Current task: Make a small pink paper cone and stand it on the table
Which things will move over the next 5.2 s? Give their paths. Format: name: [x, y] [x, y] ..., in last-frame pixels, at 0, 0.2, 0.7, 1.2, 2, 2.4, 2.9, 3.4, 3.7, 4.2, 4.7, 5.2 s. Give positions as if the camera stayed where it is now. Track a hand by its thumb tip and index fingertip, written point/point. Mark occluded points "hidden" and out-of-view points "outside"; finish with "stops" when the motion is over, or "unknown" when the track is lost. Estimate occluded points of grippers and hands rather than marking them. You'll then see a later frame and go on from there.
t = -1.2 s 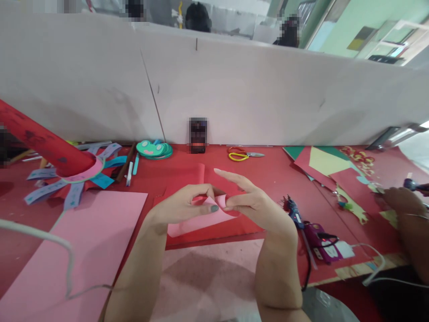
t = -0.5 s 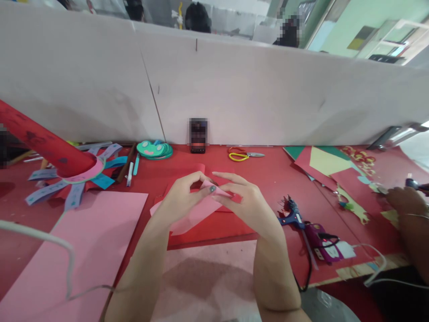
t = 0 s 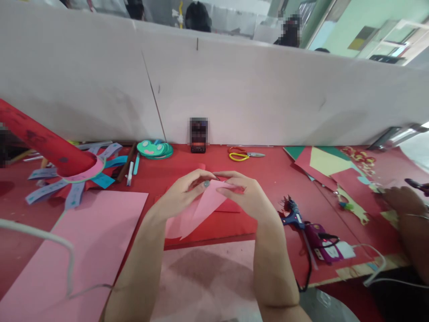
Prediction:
pink paper cone: [200, 207] [201, 204] [211, 202] [212, 202] [208, 223] [207, 207] [215, 184] [226, 161] [231, 160] [223, 160] [226, 169] [221, 173]
left hand: [210, 183]/[214, 180] [206, 194]/[212, 176] [213, 198]/[216, 174] [220, 195]/[223, 172] [225, 211]/[223, 173] [216, 202]/[217, 168] [217, 190]/[214, 157] [187, 163]/[190, 167] [192, 173]/[190, 178] [185, 177]/[190, 174] [190, 170]/[193, 171] [188, 171]/[196, 173]
right hand: [219, 188]/[216, 190] [230, 184]/[227, 184] [234, 180]/[229, 178] [230, 176]/[231, 180] [238, 176]/[237, 181] [229, 176]/[238, 183] [238, 165]/[234, 170] [271, 158]/[264, 162] [275, 157]/[268, 163] [265, 157]/[260, 164] [264, 156]/[256, 163] [256, 158]/[250, 165]

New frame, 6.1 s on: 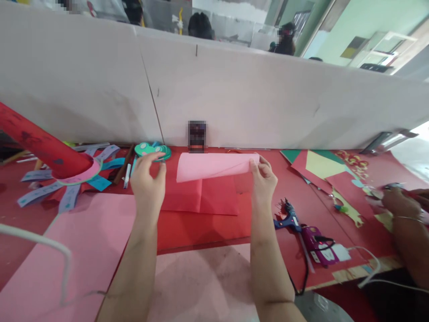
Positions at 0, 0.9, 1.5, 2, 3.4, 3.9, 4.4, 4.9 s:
pink paper cone: [214, 165] [183, 179] [191, 185] [193, 195] [193, 184] [195, 200] [190, 205] [193, 203]
left hand: [166, 164]/[170, 155] [203, 175]/[201, 177] [196, 169]/[193, 172] [209, 206]/[212, 179] [211, 186]/[205, 187] [211, 196]/[203, 202] [211, 191]/[204, 196] [210, 185]/[204, 193]
right hand: [251, 161]/[249, 168] [209, 180]/[220, 193] [207, 184]/[213, 193] [213, 198]/[217, 209] [212, 183]/[213, 188] [209, 199]/[224, 205] [212, 192]/[221, 195] [214, 190]/[217, 198]

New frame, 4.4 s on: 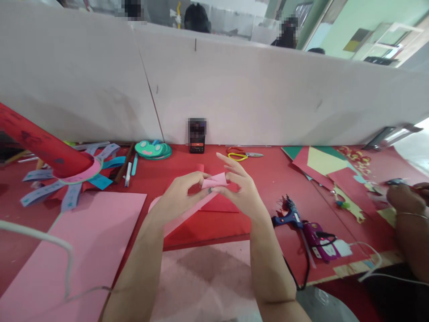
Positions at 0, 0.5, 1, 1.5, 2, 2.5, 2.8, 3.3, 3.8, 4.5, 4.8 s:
pink paper cone: [191, 202] [194, 200] [186, 198] [178, 194] [180, 195] [170, 196] [170, 197] [172, 197] [181, 198] [179, 202] [178, 204]
left hand: [212, 188]/[205, 194] [210, 183]/[205, 191] [213, 184]/[201, 189] [207, 179]/[202, 182] [210, 177]/[206, 180] [208, 176]/[204, 180] [209, 174]/[204, 179] [209, 177]/[205, 180] [211, 178]/[202, 184] [213, 180]/[207, 186] [215, 181]/[211, 183]
right hand: [213, 189]/[222, 193] [215, 187]/[218, 195] [215, 184]/[215, 186] [215, 177]/[216, 186] [219, 173]/[217, 176] [218, 177]/[211, 179] [216, 178]/[215, 182] [217, 177]/[215, 178] [219, 180]/[219, 182] [219, 179]/[218, 181] [221, 174]/[217, 176]

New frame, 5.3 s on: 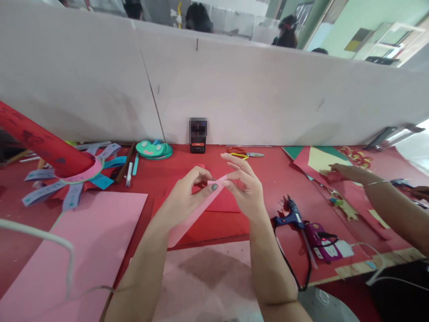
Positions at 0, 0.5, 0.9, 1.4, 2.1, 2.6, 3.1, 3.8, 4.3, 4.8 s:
pink paper cone: [191, 210] [191, 209] [193, 198] [201, 200] [220, 205] [227, 206] [232, 201] [236, 197] stops
left hand: [216, 183]/[213, 182] [216, 183]/[220, 180] [197, 166]/[196, 160] [198, 164]/[196, 160] [211, 178]/[201, 158] [203, 179]/[202, 175] [197, 178]/[200, 182] [196, 177]/[199, 180] [198, 178]/[200, 181] [199, 177]/[198, 170]
right hand: [223, 180]/[221, 184] [224, 181]/[223, 182] [210, 176]/[202, 168] [206, 179]/[194, 175] [214, 181]/[204, 177] [212, 187]/[205, 183] [210, 191]/[205, 184] [209, 190]/[207, 180] [211, 191]/[209, 181] [213, 189]/[209, 179]

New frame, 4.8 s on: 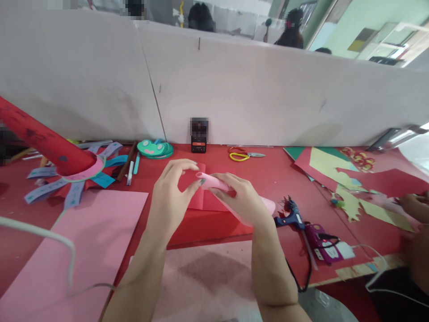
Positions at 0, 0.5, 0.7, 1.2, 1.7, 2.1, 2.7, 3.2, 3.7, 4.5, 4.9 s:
pink paper cone: [236, 198] [241, 211] [242, 212] [242, 217] [241, 211] [239, 200] [235, 194] [236, 193] [229, 186] [233, 178] [236, 178]
left hand: [199, 177]/[199, 170] [203, 185]/[205, 187] [199, 186]/[208, 188] [200, 194]/[212, 198] [205, 188]/[204, 190] [200, 185]/[202, 188] [195, 176]/[197, 179] [197, 174]/[200, 176] [194, 172]/[197, 172] [193, 172]/[194, 172] [195, 172]/[196, 169]
right hand: [213, 189]/[209, 179] [221, 198]/[216, 193] [221, 199]/[215, 191] [222, 208]/[213, 200] [219, 199]/[213, 193] [217, 195]/[212, 187] [213, 190]/[207, 179] [213, 185]/[207, 175] [207, 182]/[203, 173] [205, 178]/[200, 166] [209, 178]/[201, 165]

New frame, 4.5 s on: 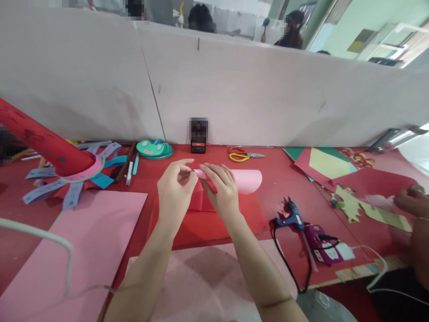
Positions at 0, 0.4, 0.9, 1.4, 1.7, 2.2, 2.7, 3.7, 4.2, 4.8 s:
pink paper cone: [232, 179] [235, 179] [238, 183] [237, 189] [237, 189] [236, 187] [238, 186] [233, 188] [225, 183] [231, 185]
left hand: [192, 173]/[193, 173] [194, 172]/[195, 170] [199, 170]/[197, 170] [197, 181]/[203, 182] [206, 186]/[205, 186] [200, 176]/[203, 178] [206, 175]/[204, 175] [211, 180]/[210, 179] [202, 174]/[201, 172] [211, 181]/[213, 179]
right hand: [205, 179]/[199, 166] [208, 179]/[200, 166] [213, 179]/[207, 169] [217, 191]/[210, 181] [217, 190]/[209, 181] [211, 184]/[207, 175] [212, 180]/[206, 172] [210, 186]/[209, 172] [204, 185]/[204, 169] [214, 184]/[213, 181]

